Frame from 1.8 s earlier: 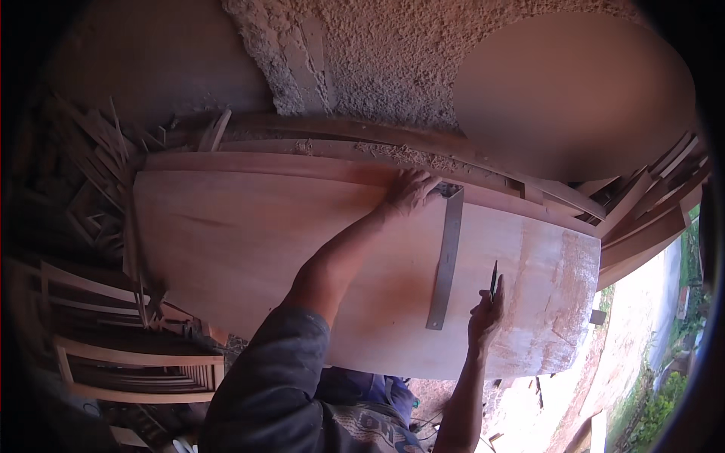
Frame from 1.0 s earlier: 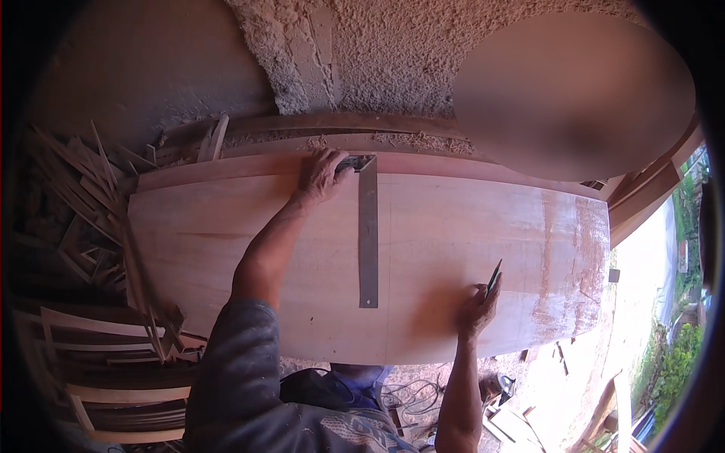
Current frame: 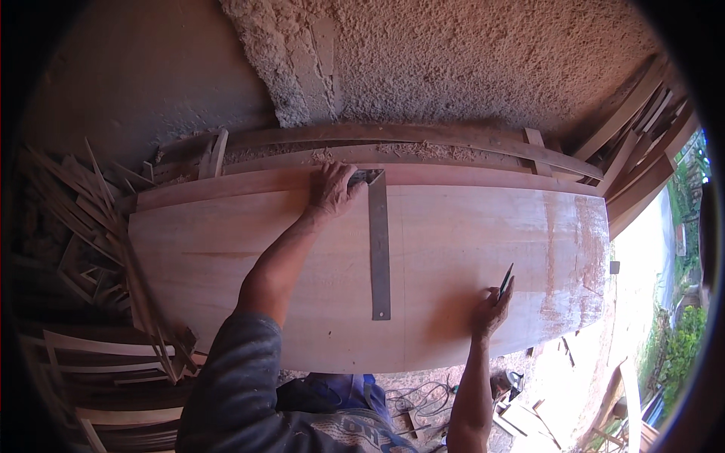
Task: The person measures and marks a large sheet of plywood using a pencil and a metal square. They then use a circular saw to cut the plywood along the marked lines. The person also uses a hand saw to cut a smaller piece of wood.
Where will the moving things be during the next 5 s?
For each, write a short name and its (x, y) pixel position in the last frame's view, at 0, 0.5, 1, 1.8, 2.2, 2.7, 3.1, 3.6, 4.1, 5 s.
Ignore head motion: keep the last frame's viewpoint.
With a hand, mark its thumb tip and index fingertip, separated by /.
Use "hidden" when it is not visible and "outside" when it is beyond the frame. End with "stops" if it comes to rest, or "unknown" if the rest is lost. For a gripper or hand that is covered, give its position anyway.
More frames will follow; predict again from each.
metal try square: (379, 239) (380, 239) (379, 239) (380, 239) (373, 234) (227, 245) (208, 243) stops
green pencil: (505, 281) (509, 280) (433, 228) (395, 205) (398, 267) (358, 260) (373, 262) (368, 263) (374, 263) (219, 206)
left hand: (363, 185)/(353, 171) (365, 186)/(356, 173) (363, 186)/(354, 172) (368, 186)/(357, 171) (369, 184)/(357, 170) (229, 196)/(225, 182) (208, 200)/(206, 187) stops
right hand: (497, 289)/(514, 277) (499, 288)/(517, 277) (430, 244)/(436, 227) (402, 216)/(398, 196) (391, 287)/(408, 264) (347, 273)/(366, 258) (359, 276)/(376, 263) (355, 277)/(373, 263) (359, 279)/(378, 265) (219, 223)/(223, 207)

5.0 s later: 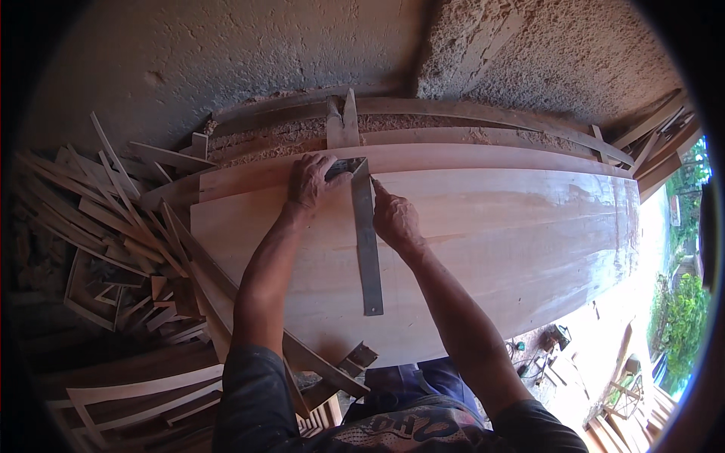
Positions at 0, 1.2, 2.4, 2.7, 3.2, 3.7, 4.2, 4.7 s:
metal try square: (366, 232) (346, 258) stops
green pencil: (375, 182) (454, 348) (458, 388) (488, 382) (501, 348) (500, 345) (535, 322) (532, 317)
large triangular wooden square: (219, 292) (302, 354) (427, 419) (514, 366) (533, 316) (539, 306) (540, 314) (530, 312)
left hand: (349, 175)/(333, 158) (261, 313)/(230, 308) (356, 379)/(335, 373) (450, 348)/(434, 339) (475, 302)/(469, 278) (479, 285)/(473, 259) (478, 291)/(472, 265) (480, 291)/(475, 267)
right hand: (382, 203)/(377, 184) (451, 357)/(453, 353) (454, 401)/(449, 391) (474, 394)/(469, 386) (492, 352)/(480, 355) (493, 350)/(482, 353) (520, 329)/(514, 326) (513, 326)/(510, 322)

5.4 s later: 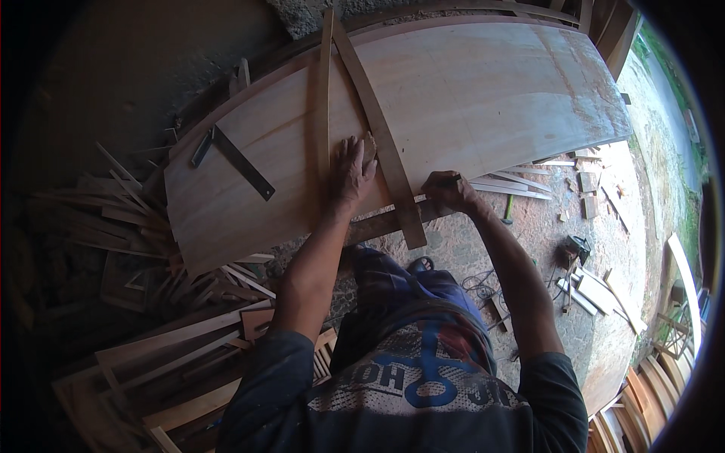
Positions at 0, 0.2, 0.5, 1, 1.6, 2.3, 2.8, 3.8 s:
green pencil: (453, 178) (458, 171) (463, 160) (463, 159) (466, 164) (406, 93) (361, 50) hidden
right hand: (428, 193)/(426, 192) (432, 184)/(428, 180) (438, 160)/(432, 163) (445, 150)/(433, 151) (450, 149)/(437, 151) (407, 88)/(405, 92) (363, 50)/(366, 53) (446, 181)/(455, 198)

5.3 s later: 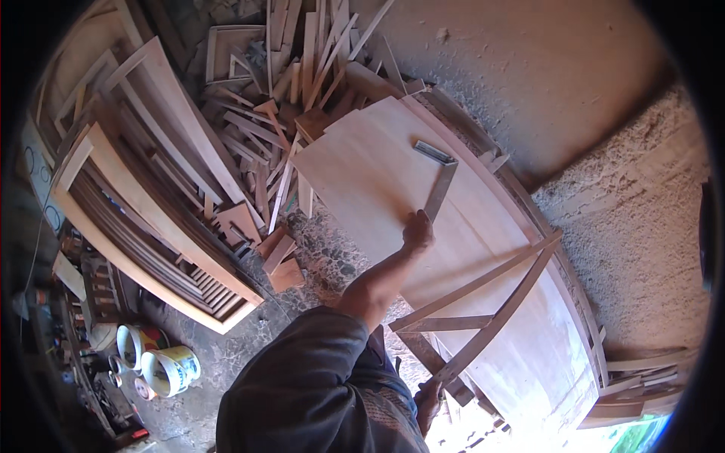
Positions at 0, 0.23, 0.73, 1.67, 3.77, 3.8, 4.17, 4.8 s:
metal try square: (438, 193) (439, 204) (425, 248) (311, 300) hidden hidden hidden hidden
large triangular wooden square: (489, 317) (494, 314) (488, 320) (500, 328) (482, 316) (481, 309) (486, 313) (463, 270)
left hand: (423, 230)/(418, 217) (419, 244)/(413, 231) (409, 276)/(412, 276) (302, 319)/(304, 322) (394, 292)/(391, 283) (397, 294)/(394, 285) (416, 315)/(408, 305) (407, 298)/(397, 291)
right hand: (439, 381)/(430, 385) (448, 381)/(439, 385) (454, 385)/(441, 392) (456, 393)/(452, 397) (428, 365)/(416, 364) (428, 366)/(416, 365) (441, 378)/(429, 376) (438, 352)/(432, 360)

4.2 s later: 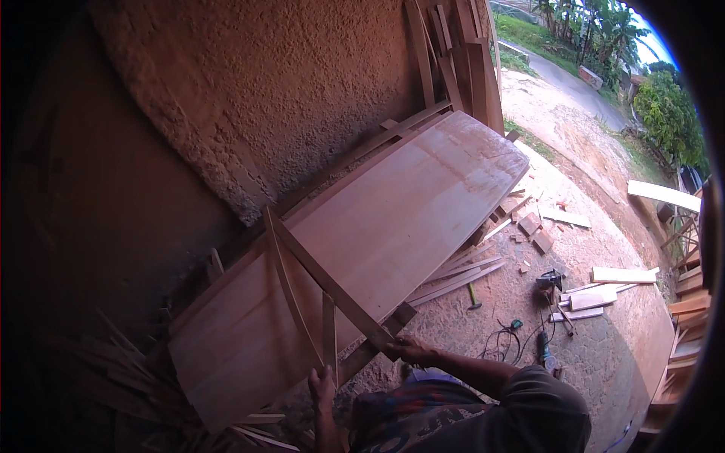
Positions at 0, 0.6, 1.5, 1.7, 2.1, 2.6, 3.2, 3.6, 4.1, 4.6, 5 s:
large triangular wooden square: (328, 297) (285, 323) (270, 330) (268, 328) (259, 335) (242, 364) (254, 361) (255, 348) (251, 342) (236, 372) (251, 346)
left hand: (328, 365)/(324, 367) (311, 371)/(311, 375) (302, 377)/(299, 379) (300, 378)/(296, 378) (285, 379)/(276, 381) (257, 381)/(258, 377) (263, 354)/(273, 345) (259, 376)/(261, 372) (262, 400)/(271, 402) (237, 402)/(246, 401) (250, 402)/(258, 404)
right hand: (387, 346)/(389, 353) (358, 350)/(367, 355) (336, 354)/(345, 356) (333, 354)/(342, 357) (332, 345)/(338, 348) (293, 316)/(301, 304) (235, 305)/(237, 292) (218, 294)/(215, 282) (199, 293)/(202, 283) (191, 301)/(196, 290) (194, 299)/(197, 290)

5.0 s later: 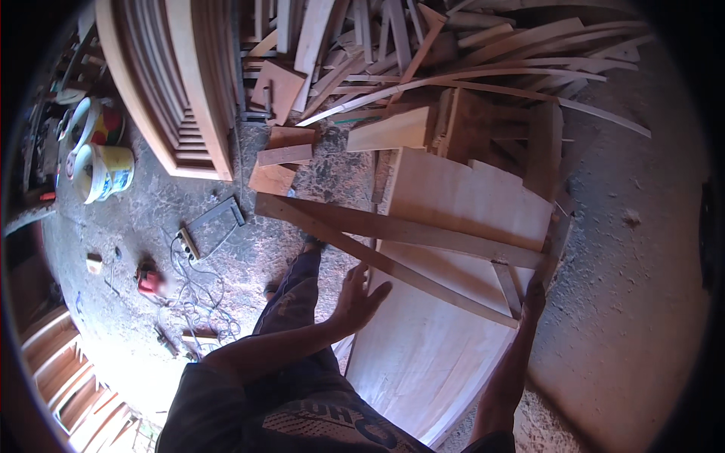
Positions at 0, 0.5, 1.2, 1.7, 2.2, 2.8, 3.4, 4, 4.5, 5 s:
large triangular wooden square: (439, 249) (427, 254) (433, 251) (426, 246) (426, 249) stops
left hand: (384, 282)/(374, 273) (405, 312)/(406, 302) (414, 315)/(418, 305) (468, 257)/(475, 237) (467, 263)/(475, 240) (469, 261)/(474, 242) (469, 261)/(476, 241) (482, 282)/(494, 268) (478, 284)/(493, 270) (470, 283)/(483, 274)
right hand: (534, 277)/(535, 280) (528, 280)/(527, 290) (529, 281)/(528, 290) (528, 283)/(527, 289) (527, 287)/(527, 291) (529, 287)/(528, 292) (530, 287)/(528, 292) (529, 283)/(528, 287) (531, 285)/(528, 289) (527, 282)/(522, 288)

